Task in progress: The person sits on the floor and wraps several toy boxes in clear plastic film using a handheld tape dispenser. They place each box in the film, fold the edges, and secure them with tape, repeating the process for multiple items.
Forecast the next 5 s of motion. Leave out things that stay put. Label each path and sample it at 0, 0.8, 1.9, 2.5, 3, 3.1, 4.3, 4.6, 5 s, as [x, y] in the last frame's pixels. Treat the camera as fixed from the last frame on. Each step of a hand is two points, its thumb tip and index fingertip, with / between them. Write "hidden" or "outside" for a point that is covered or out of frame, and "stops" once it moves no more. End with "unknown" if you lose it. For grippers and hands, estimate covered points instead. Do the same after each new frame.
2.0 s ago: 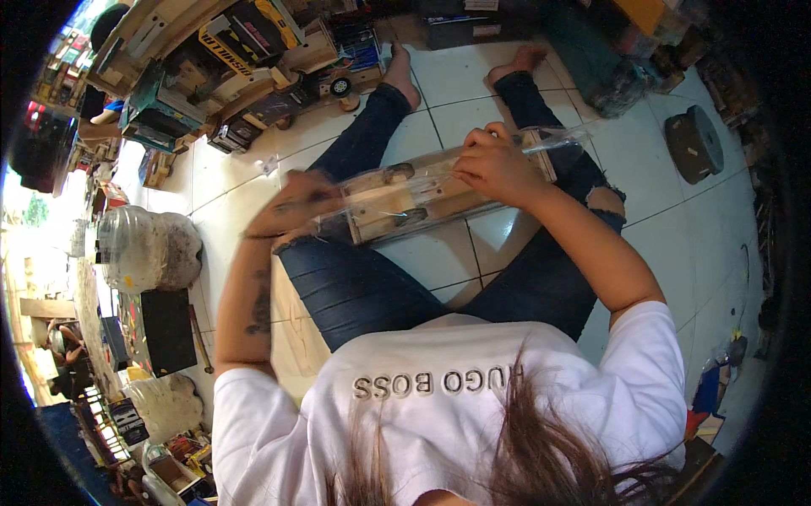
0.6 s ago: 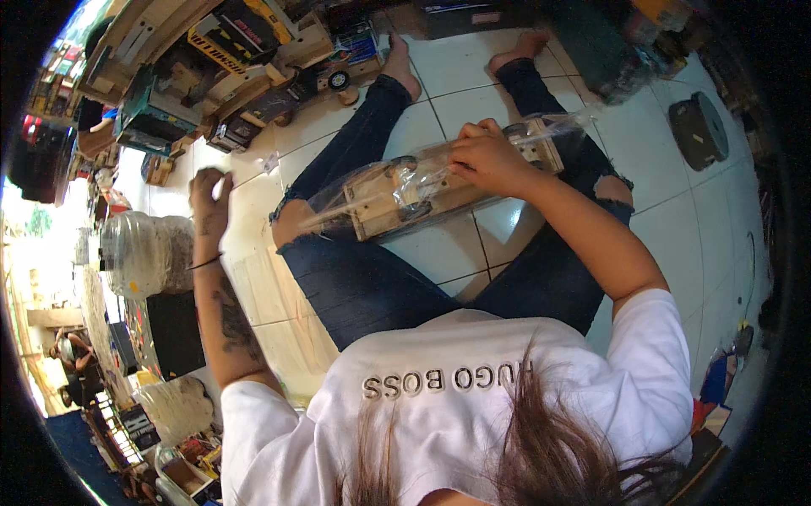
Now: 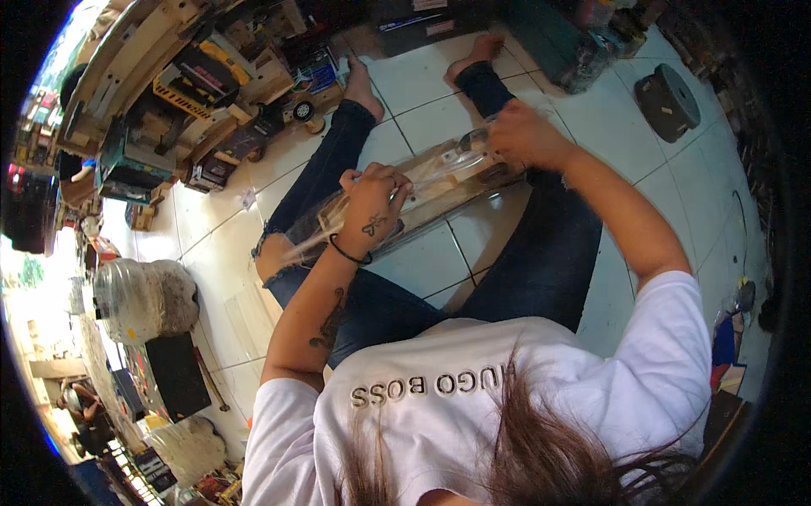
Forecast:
wooden toy bus in clear plastic wrap: [424, 186] [425, 191] [419, 180] [412, 183] [410, 191] [412, 189] [416, 177] [470, 168] [489, 196]
green and orange tape dispenser: hidden hidden [549, 81] [424, 116] [470, 163] [484, 190] [573, 180] stops
left hand: [408, 186]/[407, 186] [419, 190]/[412, 180] [420, 174]/[409, 181] [419, 176]/[418, 177] [425, 183]/[422, 182] [425, 182]/[421, 182] [418, 140]/[411, 162] [363, 138]/[393, 150] [452, 239]/[423, 194]
right hand: [504, 155]/[498, 147] [430, 183]/[431, 176] [567, 92]/[574, 56] [390, 112]/[398, 103] [457, 163]/[450, 130] [488, 199]/[474, 166] [406, 202]/[448, 166] [482, 78]/[429, 109] [524, 88]/[485, 93]

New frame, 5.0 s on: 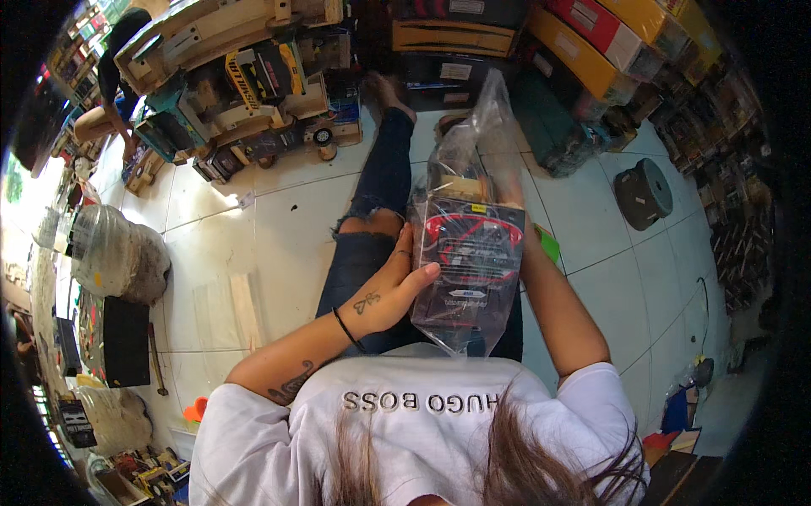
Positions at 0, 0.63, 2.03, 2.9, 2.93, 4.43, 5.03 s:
wooden toy bus in clear plastic wrap: [466, 240] [456, 257] [452, 269] [459, 255] [459, 253] [451, 236] [456, 229]
green and orange tape dispenser: [546, 245] [546, 245] [546, 245] [546, 245] [546, 245] [591, 251] [525, 259]
left hand: [433, 261]/[412, 228] [480, 142]/[469, 125] [490, 209]/[507, 133] [439, 297]/[471, 254] [436, 293]/[466, 251] [434, 287]/[460, 250] [513, 207]/[480, 178]
right hand: [513, 160]/[481, 159] [462, 190]/[457, 147] [455, 175]/[445, 169] [547, 249]/[550, 232] [560, 220]/[569, 208] [617, 278]/[585, 249] [524, 242]/[536, 221]

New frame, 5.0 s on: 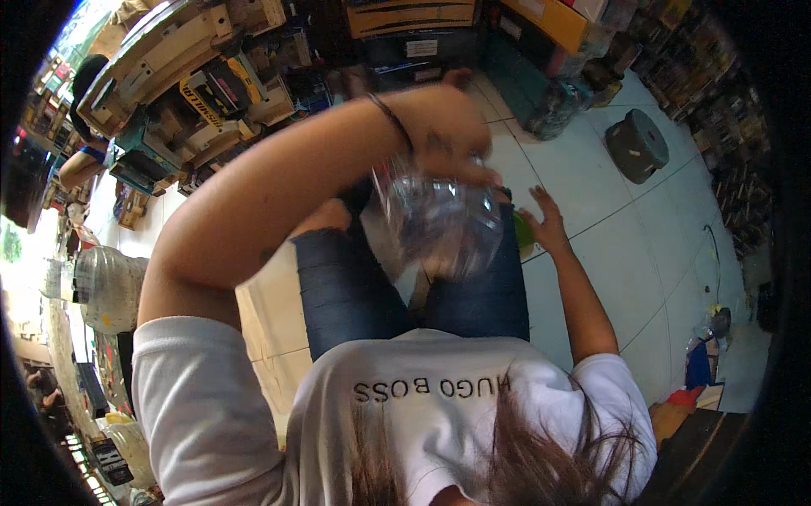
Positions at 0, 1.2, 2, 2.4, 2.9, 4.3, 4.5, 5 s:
wooden toy bus in clear plastic wrap: [437, 213] [417, 205] [403, 207] [386, 210] [382, 215] [418, 242] [413, 236] [409, 226]
green and orange tape dispenser: [523, 230] [523, 230] hidden hidden hidden [330, 223] [330, 214] [584, 215]
left hand: [493, 181]/[455, 155] [429, 264]/[357, 174] [398, 287]/[343, 181] [457, 270]/[455, 216] [458, 270]/[463, 226] [450, 270]/[451, 223] [445, 262]/[447, 215] [428, 282]/[439, 238]
right hand: [518, 212]/[528, 189] [407, 88]/[407, 88] [466, 160]/[457, 82] [434, 104]/[426, 97] [432, 158]/[411, 146] [319, 207]/[317, 192] [339, 195]/[366, 183] [623, 240]/[586, 217]

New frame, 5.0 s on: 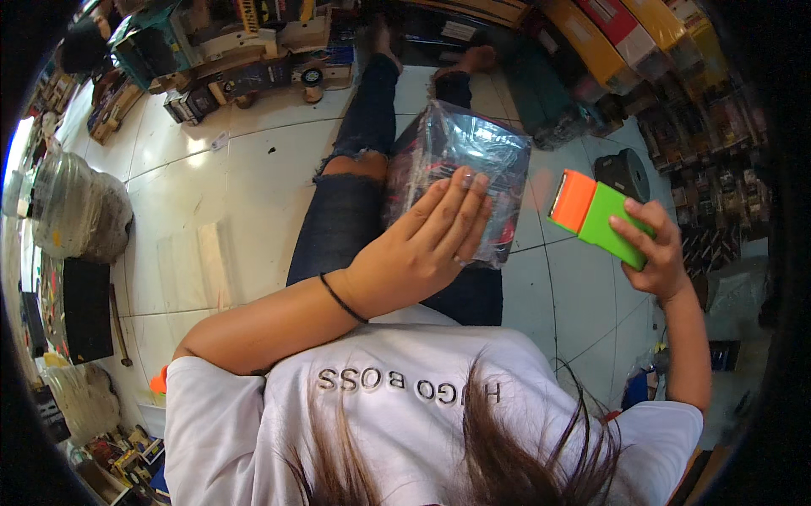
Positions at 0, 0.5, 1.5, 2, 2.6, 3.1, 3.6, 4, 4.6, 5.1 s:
wooden toy bus in clear plastic wrap: [459, 181] [484, 182] [356, 117] [395, 125] [432, 153] [444, 144] [441, 159] [447, 175] [442, 211] [438, 234]
green and orange tape dispenser: [601, 218] [504, 226] [506, 221] stops
left hand: [453, 244]/[482, 201] [450, 234]/[414, 123] [449, 211]/[459, 157] [194, 144]/[264, 105] [404, 105]/[397, 111] [409, 177]/[395, 116] [407, 203]/[420, 170] [438, 188]/[442, 179] [401, 199]/[399, 137] [394, 245]/[397, 231]
right hand: [624, 248]/[606, 218] [502, 222]/[507, 199] [415, 61]/[399, 84] [493, 145]/[485, 151] [474, 114]/[453, 117] [481, 182]/[505, 133] [475, 195]/[487, 182] [468, 189]/[476, 175] [501, 203]/[474, 160] [475, 254]/[482, 253]

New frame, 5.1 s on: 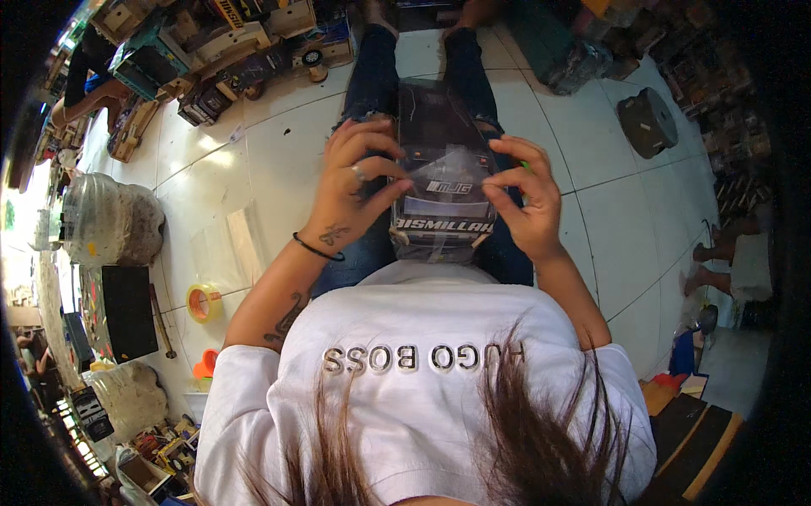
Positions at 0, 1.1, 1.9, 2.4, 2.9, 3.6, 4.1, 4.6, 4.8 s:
left hand: [401, 191]/[399, 175] [449, 147]/[445, 155] [449, 162]/[439, 157] [453, 160]/[438, 153] [453, 158]/[443, 153] [450, 162]/[439, 144] [455, 168]/[441, 156] [450, 165]/[442, 152] [449, 161]/[441, 147]
right hand: [486, 192]/[493, 190] [470, 156]/[477, 135] [474, 158]/[478, 143] [472, 163]/[478, 151] [472, 163]/[475, 150] [472, 159]/[475, 148] [467, 162]/[476, 152] [467, 172]/[482, 161] [464, 156]/[479, 152]

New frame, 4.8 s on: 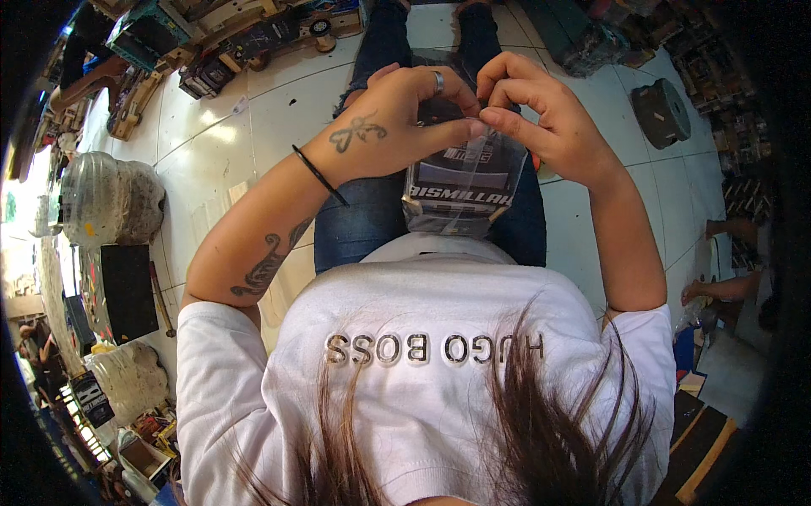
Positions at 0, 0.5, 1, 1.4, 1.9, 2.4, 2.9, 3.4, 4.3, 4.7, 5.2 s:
left hand: [470, 130]/[461, 115] [474, 133]/[463, 128] [468, 135]/[458, 127] [460, 148]/[458, 132] [433, 126]/[425, 119] [462, 138]/[461, 128] [452, 153]/[451, 146] [462, 144]/[461, 135] [456, 151]/[458, 142] [429, 152]/[430, 141] [456, 150]/[455, 137]
right hand: [487, 125]/[502, 122] [487, 149]/[499, 135] [491, 130]/[501, 109] [496, 150]/[506, 133] [490, 149]/[494, 140] [484, 153]/[489, 139] [495, 157]/[503, 138] [487, 154]/[495, 146] [506, 156]/[519, 146] [482, 161]/[489, 151] [480, 161]/[487, 147]

